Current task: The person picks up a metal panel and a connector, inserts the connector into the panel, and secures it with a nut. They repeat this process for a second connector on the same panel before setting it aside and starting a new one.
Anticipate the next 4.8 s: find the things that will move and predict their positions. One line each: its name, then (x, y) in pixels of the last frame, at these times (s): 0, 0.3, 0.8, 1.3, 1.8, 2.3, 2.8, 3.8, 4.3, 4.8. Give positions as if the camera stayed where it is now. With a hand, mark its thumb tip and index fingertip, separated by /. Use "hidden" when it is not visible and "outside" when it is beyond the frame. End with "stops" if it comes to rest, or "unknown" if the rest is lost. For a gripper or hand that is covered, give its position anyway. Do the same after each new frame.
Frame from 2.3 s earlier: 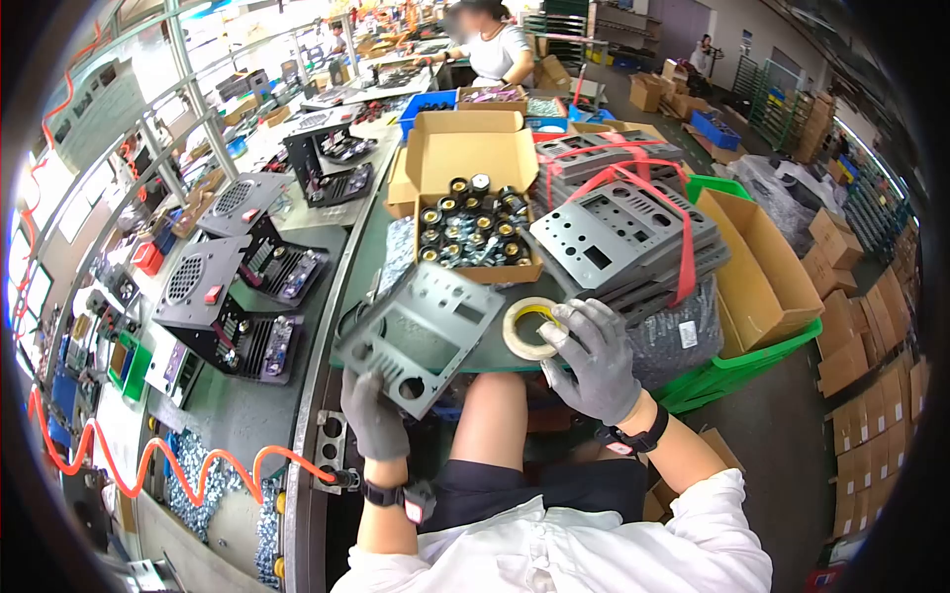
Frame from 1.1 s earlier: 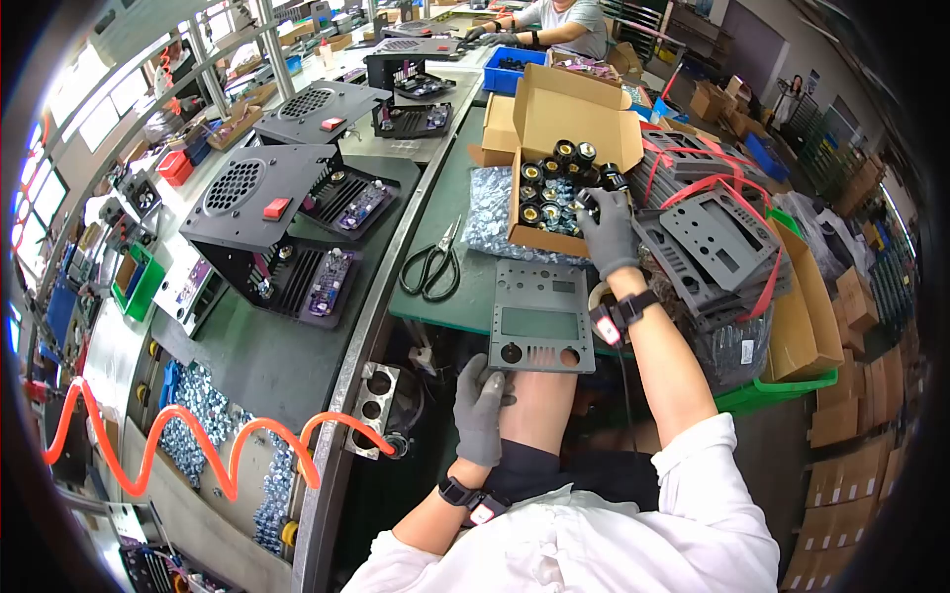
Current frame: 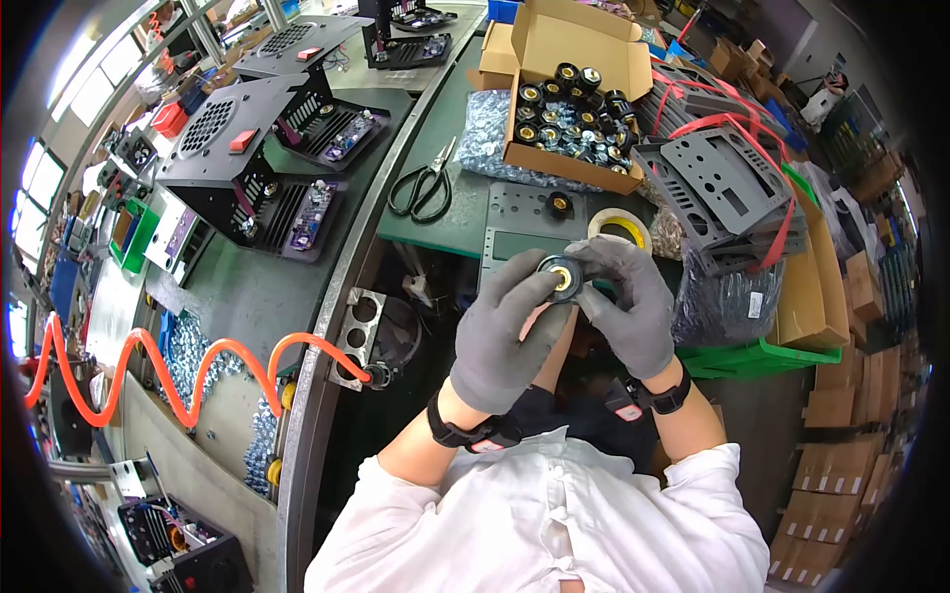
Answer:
black and brass connector: (558, 279) (557, 273) (536, 269) (494, 242) (511, 243) (493, 263) (477, 290) (518, 284) stops
silver hex nut with black collar: hidden (570, 271) (533, 254) (497, 238) (519, 242) (506, 264) (530, 248) (528, 276) (525, 289) (524, 288)
left hand: (552, 306)/(542, 266) (561, 308)/(549, 272) (535, 283)/(537, 271) (469, 246)/(496, 238) (471, 244)/(501, 238) (464, 260)/(496, 252) (454, 286)/(472, 279) (483, 282)/(517, 276) (498, 299)/(525, 291) (509, 307)/(533, 297)
right hand: (582, 291)/(588, 242) (589, 276)/(574, 259) (548, 272)/(552, 252) (553, 217)/(568, 183) (516, 248)/(525, 222) (494, 283)/(503, 252) (520, 259)/(528, 247) (522, 296)/(528, 271) (529, 295)/(515, 274) (523, 291)/(544, 281)

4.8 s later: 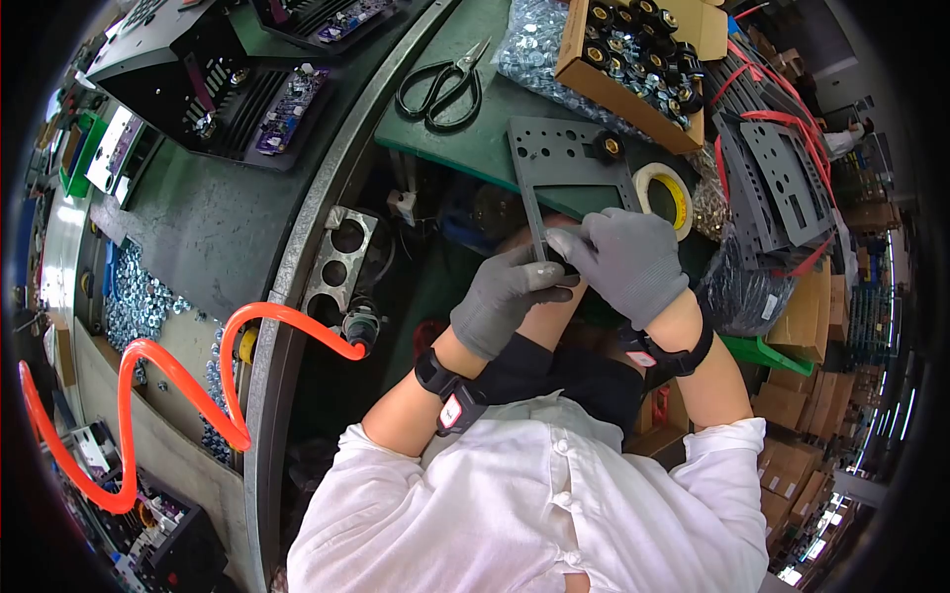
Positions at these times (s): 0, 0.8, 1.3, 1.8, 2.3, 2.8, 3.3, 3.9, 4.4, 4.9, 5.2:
gray metal panel: (572, 188) (574, 185) (576, 180) (617, 171) stops
black and brass connector: (560, 240) (562, 239) (539, 226) stops
black and brass connector: (607, 147) (607, 147) (591, 137) (537, 148) (654, 231) (675, 231) (651, 198) (650, 202) (657, 226) (664, 244) (655, 261)
silver hex nut with black collar: (562, 238) (561, 237) (539, 226) stops
silver hex nut with black collar: hidden hidden hidden hidden hidden hidden (653, 190) (653, 197) (665, 219) (665, 244) (665, 259)
left hand: (550, 264)/(570, 252) (540, 251)/(564, 238) (503, 218)/(525, 215) (541, 185)/(536, 138) (620, 248)/(656, 223) (671, 265)/(667, 227) (623, 186)/(652, 184) (628, 202)/(646, 188) (627, 217)/(653, 213) (631, 228)/(660, 220) (634, 254)/(654, 243)
right hand: (563, 244)/(588, 236) (604, 241)/(595, 230) (604, 158)/(610, 125) (532, 167)/(535, 117) (676, 253)/(653, 179) (697, 221)/(676, 201) (683, 214)/(696, 175) (686, 224)/(691, 202) (665, 240)/(675, 216) (656, 269)/(675, 239) (648, 291)/(674, 258)

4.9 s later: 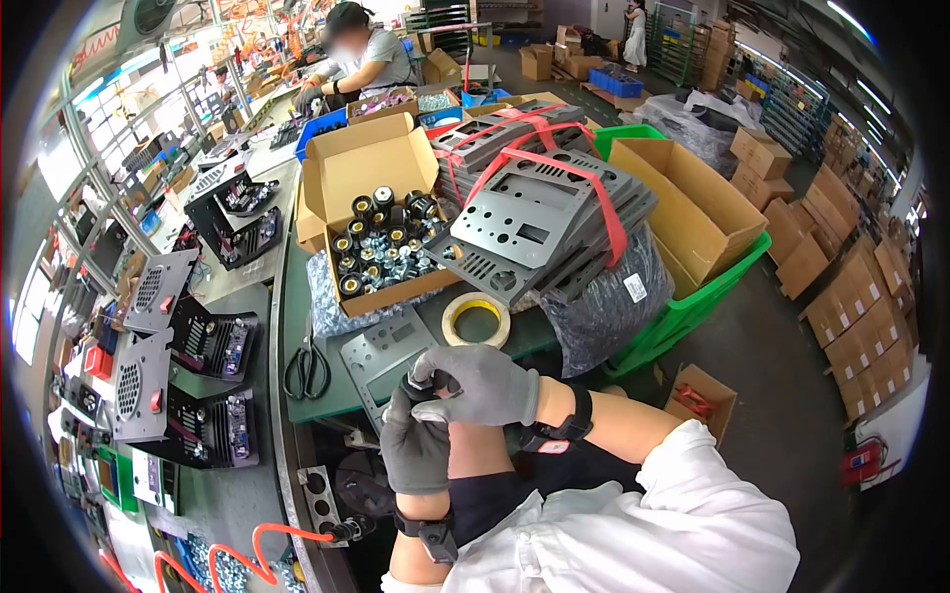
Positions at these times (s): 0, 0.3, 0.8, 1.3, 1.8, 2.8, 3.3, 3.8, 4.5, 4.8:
gray metal panel: (392, 357) (392, 357) (392, 357) (392, 357) (389, 380) (379, 389) (371, 399) (370, 401) (418, 379) (411, 383)
black and brass connector: (391, 416) (391, 416) (391, 416) (391, 416) (406, 428) (404, 428) (414, 445) (406, 448) (422, 455) (419, 463)
black and brass connector: (420, 387) (421, 401) (420, 411) (455, 437) (458, 396) (458, 399) (466, 403) (470, 412) (464, 412) (462, 412)
silver hex nut with black collar: (391, 416) (391, 416) (391, 416) (391, 416) (406, 428) (404, 428) (414, 445) (406, 448) (422, 455) (419, 463)
silver hex nut with black collar: (421, 386) (425, 395) (424, 406) (439, 378) (456, 419) (458, 400) (461, 404) stops
left hand: (394, 396)/(410, 375) (401, 410)/(422, 388) (400, 424)/(420, 404) (435, 441)/(453, 434) (427, 405)/(450, 386) (453, 421)/(467, 404) (475, 430)/(477, 419) (468, 436)/(478, 419) (481, 439)/(476, 426) (480, 440)/(469, 418)
right hand: (425, 405)/(425, 377) (432, 420)/(430, 390) (440, 421)/(430, 397) (442, 394)/(447, 375) (459, 435)/(462, 420) (464, 417)/(468, 400) (472, 416)/(460, 395) (486, 419)/(457, 403) (479, 424)/(482, 391) (467, 412)/(499, 402)

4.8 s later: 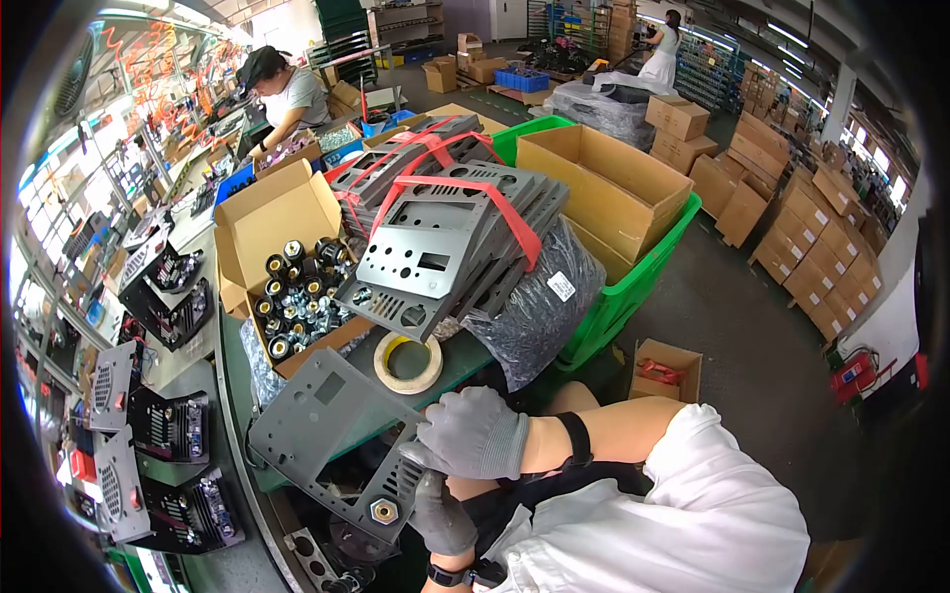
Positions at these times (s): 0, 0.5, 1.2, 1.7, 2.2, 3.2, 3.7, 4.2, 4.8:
gray metal panel: (341, 442) (337, 452) (340, 434) (454, 310) (618, 163) hidden hidden hidden hidden
gray metal panel: (426, 242) (426, 242) (426, 242) (426, 242) (426, 242) (386, 417) (335, 444) (330, 429) (338, 425)
black and brass connector: (383, 511) (374, 520) (391, 514) (499, 428) hidden hidden hidden hidden hidden
black and brass connector: (411, 452) (409, 452) (437, 434) hidden hidden hidden hidden hidden hidden
silver hex nut with black collar: (383, 511) (374, 520) (391, 514) (499, 428) hidden hidden hidden hidden hidden
silver hex nut with black collar: (410, 453) (409, 452) (437, 434) hidden hidden hidden hidden hidden hidden
left hand: (438, 476)/(421, 456) (412, 484)/(414, 465) (454, 470)/(446, 452) (537, 411)/(523, 391) (570, 412)/(553, 373) (393, 394)/(367, 356) (333, 483)/(319, 463) (330, 458)/(314, 446) (341, 454)/(321, 443)
right hand: (413, 454)/(443, 436) (455, 454)/(430, 447) (486, 438)/(453, 425) (554, 398)/(537, 354) (628, 183)/(630, 176) (397, 363)/(334, 344) (301, 370)/(284, 338) (267, 344)/(264, 323) (253, 325)/(246, 309)

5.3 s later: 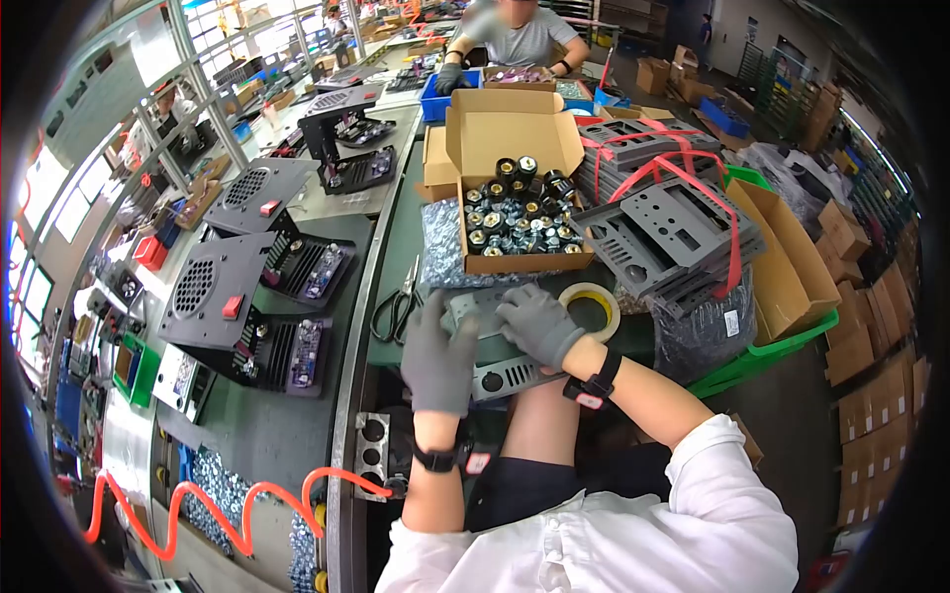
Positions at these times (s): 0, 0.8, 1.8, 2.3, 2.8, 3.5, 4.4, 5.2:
black and brass connector: hidden (482, 195) (546, 346) (511, 356) (519, 353) (512, 359) (479, 378) (499, 379)
silver hex nut with black collar: hidden hidden hidden (512, 350) (521, 350) (518, 355) (483, 373) (502, 366)
left hand: (473, 315)/(439, 294) (497, 216)/(480, 190) (551, 363)/(541, 349) (485, 363)/(508, 350) (481, 362)/(505, 348) (479, 370)/(507, 352) (458, 386)/(479, 374) (474, 392)/(499, 375)
right hand: (507, 326)/(504, 311) (538, 309)/(538, 276) (559, 350)/(554, 324) (540, 350)/(541, 317) (523, 356)/(518, 325) (529, 361)/(524, 341) (487, 399)/(486, 369) (505, 380)/(509, 363)

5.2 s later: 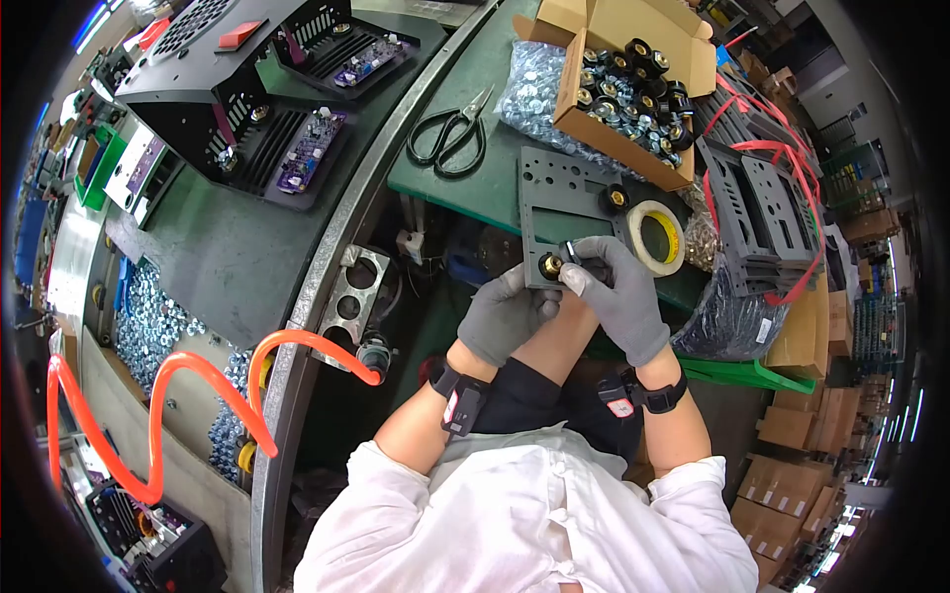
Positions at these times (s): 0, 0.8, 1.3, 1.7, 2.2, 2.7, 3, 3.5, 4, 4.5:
black and brass connector: (551, 265) (554, 275) (553, 278) (561, 281) (558, 280) (560, 280) (560, 280) (561, 279) (546, 264) (531, 260)
silver hex nut with black collar: (568, 254) (555, 274) (556, 274) (564, 279) (560, 279) (562, 279) (562, 279) (563, 278) (546, 263) (532, 259)
left hand: (515, 270)/(550, 261) (525, 283)/(552, 274) (534, 288)/(557, 279) (539, 294)/(562, 281) (536, 293)/(562, 281) (537, 294)/(562, 285) (541, 293)/(566, 282) (536, 289)/(565, 275) (517, 272)/(548, 267) (509, 257)/(502, 246)
right hand: (568, 272)/(576, 253) (564, 286)/(554, 260) (552, 281)/(564, 263) (560, 261)/(582, 262) (578, 289)/(562, 273) (574, 294)/(563, 273) (566, 281)/(573, 266) (599, 280)/(591, 279) (584, 291)/(575, 276) (597, 217)/(604, 177)

